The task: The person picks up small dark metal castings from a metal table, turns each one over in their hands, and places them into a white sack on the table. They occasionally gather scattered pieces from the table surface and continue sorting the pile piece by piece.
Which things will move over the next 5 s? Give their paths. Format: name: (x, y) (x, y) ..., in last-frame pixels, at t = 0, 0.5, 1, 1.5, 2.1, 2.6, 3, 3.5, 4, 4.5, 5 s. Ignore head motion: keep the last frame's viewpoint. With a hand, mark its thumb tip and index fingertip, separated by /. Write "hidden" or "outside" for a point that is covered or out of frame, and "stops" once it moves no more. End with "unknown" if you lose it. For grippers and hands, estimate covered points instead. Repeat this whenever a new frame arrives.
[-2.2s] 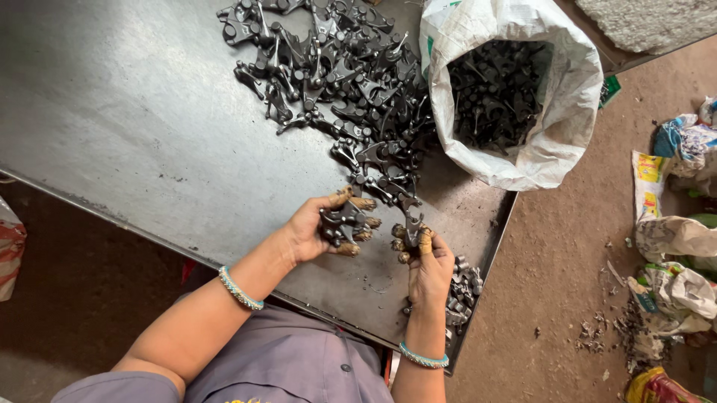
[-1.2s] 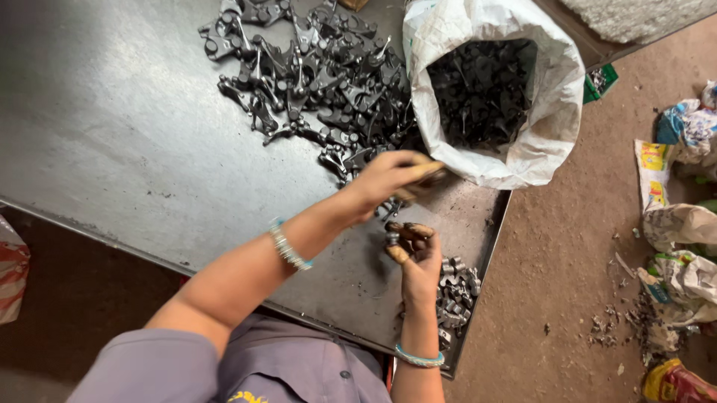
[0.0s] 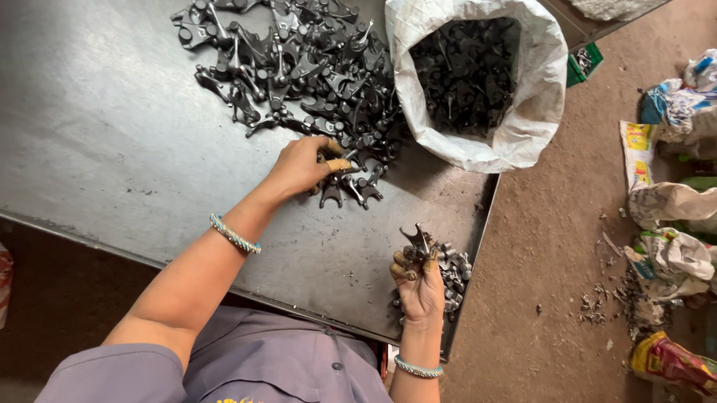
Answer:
dark forked metal casting: (418, 243) (383, 232) hidden hidden hidden hidden hidden hidden hidden hidden hidden
handful of dark metal castings: hidden (336, 233) (311, 214) (346, 221) (327, 213) (334, 213) (318, 212) (322, 221) (488, 114) hidden hidden
cluster of dark metal castings: hidden hidden hidden hidden hidden hidden hidden hidden hidden (242, 84) (313, 154)
left hand: (348, 166)/(336, 155) (345, 194)/(360, 207) (309, 172)/(323, 189) (341, 182)/(369, 196) (338, 176)/(352, 175) (332, 168)/(358, 185) (317, 167)/(345, 179) (321, 187)/(337, 192) (499, 74)/(500, 38) (254, 115)/(234, 41) (311, 185)/(309, 138)
right hand: (431, 251)/(421, 244) (402, 220)/(391, 217) (387, 238)/(392, 217) (379, 214)/(386, 199) (380, 223)/(397, 209) (373, 211)/(369, 182) (381, 228)/(390, 207) (359, 204)/(353, 182) (511, 126)/(520, 116) (317, 158)/(334, 131) (361, 215)/(368, 199)

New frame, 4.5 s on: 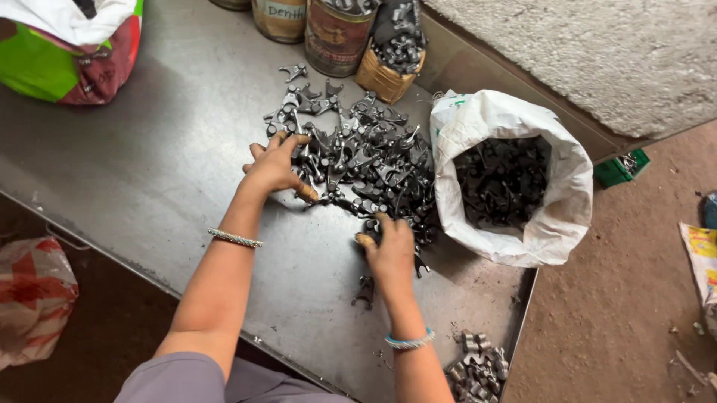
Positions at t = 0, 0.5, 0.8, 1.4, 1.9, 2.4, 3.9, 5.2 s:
cluster of dark metal castings: (307, 170) (358, 232) (386, 270) hidden hidden hidden hidden hidden
handful of dark metal castings: hidden hidden hidden (376, 286) (385, 291) (378, 278) (363, 276) (367, 295)
left hand: (313, 195)/(307, 137) (352, 260)/(355, 218) (394, 292)/(390, 254) (385, 247)/(395, 262) (397, 253)/(408, 266) (372, 237)/(401, 262) (374, 244)/(389, 262) (370, 257)/(386, 270)
right hand: (360, 236)/(378, 214) (396, 295)/(404, 280) (420, 314)/(435, 301) (402, 304)/(435, 290) (435, 301)/(444, 294) (421, 299)/(427, 286) (410, 316)/(421, 298) (403, 297)/(414, 288)

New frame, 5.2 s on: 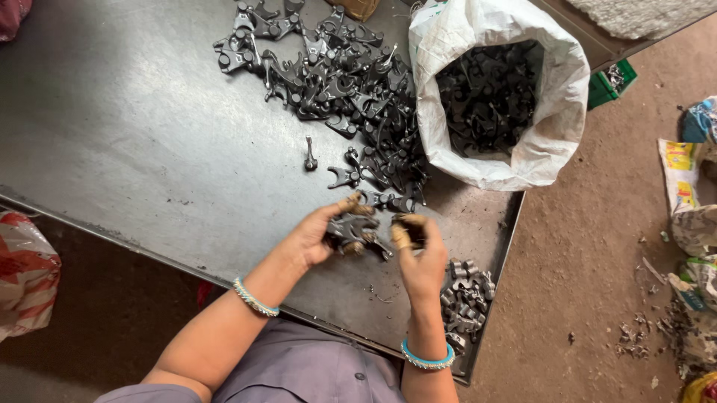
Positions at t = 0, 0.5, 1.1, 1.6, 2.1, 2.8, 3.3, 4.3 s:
handful of dark metal castings: (353, 233) (342, 221) (397, 223) hidden hidden hidden hidden hidden
dark forked metal casting: (310, 157) (310, 157) (310, 157) (310, 157) (320, 153) (365, 217) (347, 219) hidden
dark forked metal casting: hidden hidden hidden hidden (403, 253) (398, 234) (419, 237) hidden
left hand: (352, 195)/(370, 207) (344, 190)/(358, 196) (396, 185)/(406, 201) (478, 148)/(475, 132) (330, 206)/(325, 147) (382, 203)/(381, 205) (354, 183)/(368, 196) (365, 190)/(384, 211)
right hand: (390, 231)/(400, 222) (381, 247)/(397, 227) (429, 226)/(448, 218) (395, 217)/(391, 190) (390, 263)/(404, 235) (414, 238)/(420, 224) (426, 236)/(428, 230) (401, 227)/(411, 217)

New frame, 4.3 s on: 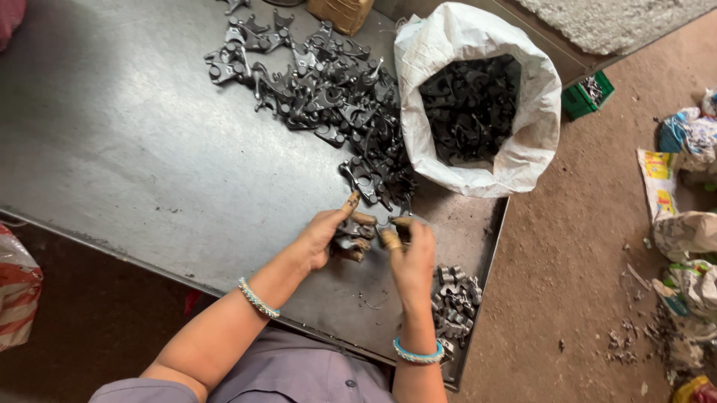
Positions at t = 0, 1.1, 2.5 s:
handful of dark metal castings: (352, 236) (483, 94) hidden
cluster of dark metal castings: (247, 62) (247, 62) (295, 134)
left hand: (353, 198)/(373, 219) (493, 115)/(476, 80) (328, 138)/(301, 104)
right hand: (389, 234)/(398, 224) (371, 224)/(385, 206) (360, 221)/(370, 211)

